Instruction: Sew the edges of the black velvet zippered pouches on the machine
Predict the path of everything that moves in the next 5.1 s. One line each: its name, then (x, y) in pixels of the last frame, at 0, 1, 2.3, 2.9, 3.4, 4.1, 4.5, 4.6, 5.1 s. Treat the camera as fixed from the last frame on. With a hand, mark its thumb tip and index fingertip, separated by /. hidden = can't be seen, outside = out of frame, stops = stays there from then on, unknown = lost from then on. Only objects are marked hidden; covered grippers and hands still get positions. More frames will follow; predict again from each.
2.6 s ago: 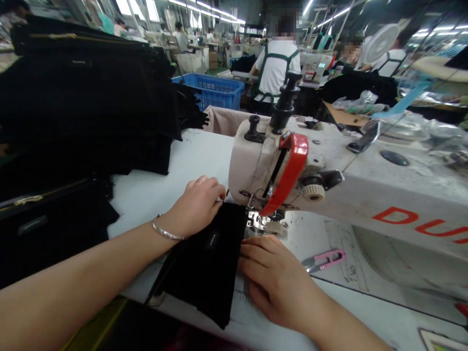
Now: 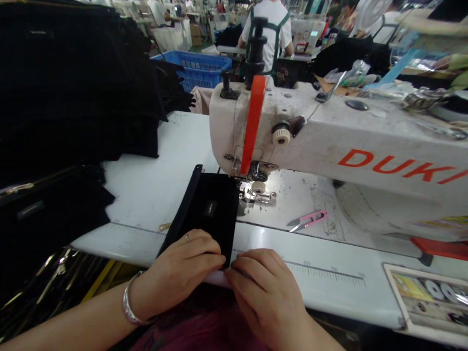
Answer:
black velvet zippered pouch: (205, 220) (210, 186) (190, 199) (195, 202) (197, 181) (203, 172) (194, 184) (195, 182) (198, 179)
left hand: (215, 261)/(227, 266) (223, 223)/(233, 221) (231, 221)/(231, 204) (228, 231)/(238, 216) (234, 213)/(238, 198) (223, 202)/(232, 194) (235, 204)/(236, 204) (233, 203)/(235, 203) (230, 198)/(233, 197)
right hand: (235, 282)/(225, 278) (240, 236)/(231, 224) (245, 212)/(238, 202) (249, 217)/(235, 210) (250, 212)/(238, 199) (254, 200)/(261, 208) (245, 210)/(238, 206) (247, 208)/(238, 204) (250, 206)/(249, 202)

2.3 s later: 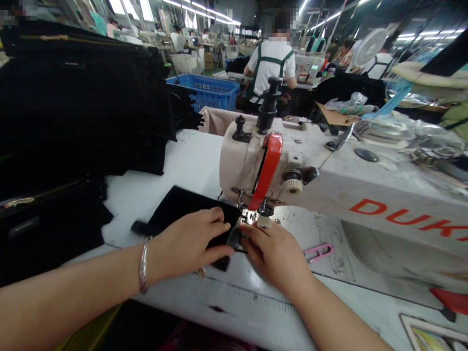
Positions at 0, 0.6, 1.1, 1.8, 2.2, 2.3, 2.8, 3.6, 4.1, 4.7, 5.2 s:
black velvet zippered pouch: (192, 222) (196, 226) (200, 203) (207, 193) (196, 207) (198, 204) (201, 201) (200, 201) (200, 197) (204, 193) (204, 192)
left hand: (233, 250)/(233, 230) (229, 261)/(240, 245) (236, 240)/(241, 224) (225, 226)/(235, 218) (237, 231)/(238, 230) (236, 229)/(237, 228) (233, 223)/(236, 222) (236, 229)/(238, 231) (237, 224)/(239, 227) (238, 217)/(240, 217) (237, 215)/(239, 217)
right hand: (247, 239)/(240, 228) (251, 245)/(237, 237) (252, 240)/(240, 223) (258, 227)/(265, 235) (248, 237)/(240, 233) (249, 236)/(240, 230) (253, 234)/(252, 229) (249, 235)/(243, 230) (247, 233)/(242, 228) (251, 227)/(243, 221) (251, 226)/(242, 219)

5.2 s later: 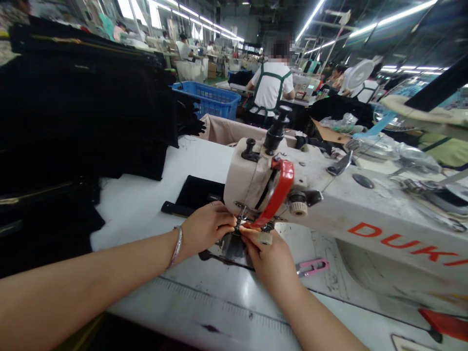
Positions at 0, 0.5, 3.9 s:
left hand: (235, 226)/(237, 228) (229, 227)/(232, 227) outside/(179, 312)
right hand: (248, 238)/(240, 230) (244, 239)/(239, 240) outside

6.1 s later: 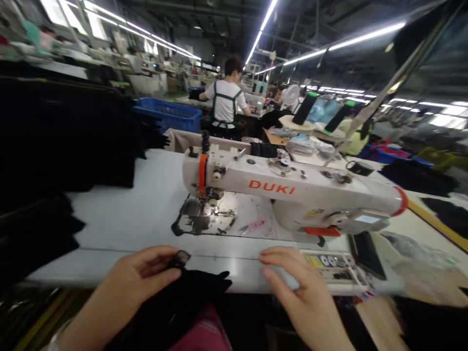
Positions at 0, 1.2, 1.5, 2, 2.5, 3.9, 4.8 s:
black velvet zippered pouch: (175, 302) (153, 223) (165, 221) (165, 216) (164, 215) (165, 216) (168, 209)
left hand: (179, 273)/(180, 258) (193, 206)/(196, 199) (198, 213)/(202, 209) (193, 223)/(203, 212) (192, 222)/(203, 213) (192, 230)/(204, 225) (192, 233)/(200, 233)
right hand: (273, 268)/(269, 259) (188, 233)/(183, 233) (201, 230)/(195, 229) (199, 230)/(192, 229) (199, 232)/(191, 229) (200, 242)/(198, 243) (205, 237)/(200, 237)

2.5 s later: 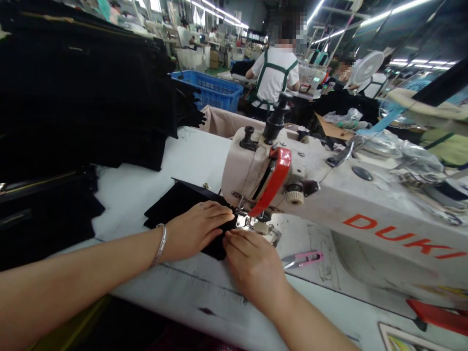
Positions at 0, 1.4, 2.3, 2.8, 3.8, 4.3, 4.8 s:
black velvet zippered pouch: (190, 214) (191, 217) (195, 209) (196, 204) (203, 186) (194, 275) (200, 256)
left hand: (221, 230)/(236, 219) (221, 245)/(236, 241) (220, 247)/(229, 249) (220, 242)/(228, 245) (229, 212)/(234, 214) (223, 233)/(235, 230) (196, 313)/(217, 303)
right hand: (229, 250)/(220, 241) (229, 267)/(227, 265) (237, 262)/(230, 257) (236, 258)/(227, 246) (237, 253)/(230, 236) (239, 251)/(227, 237) (246, 277)/(233, 272)

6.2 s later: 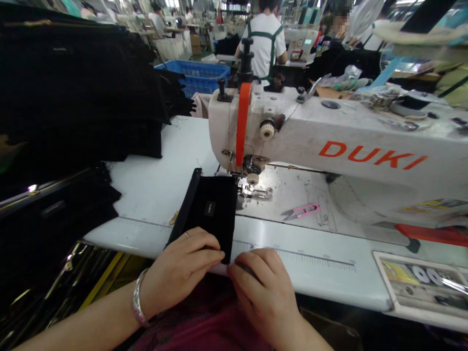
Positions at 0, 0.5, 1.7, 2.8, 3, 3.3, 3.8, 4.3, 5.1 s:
black velvet zippered pouch: (207, 216) (206, 215) (211, 187) (213, 160) (214, 161) (201, 167) (190, 200) (193, 205) (200, 180)
left hand: (215, 256)/(226, 259) (213, 255)/(224, 259) (220, 219)/(229, 220) (230, 182)/(235, 186) unknown
right hand: (235, 274)/(227, 270) (233, 274)/(224, 266) (236, 239)/(226, 225) (243, 209)/(234, 197) (243, 209)/(235, 197) (242, 210)/(234, 199) (244, 209)/(234, 202) (248, 213)/(233, 206) (249, 207)/(237, 196)

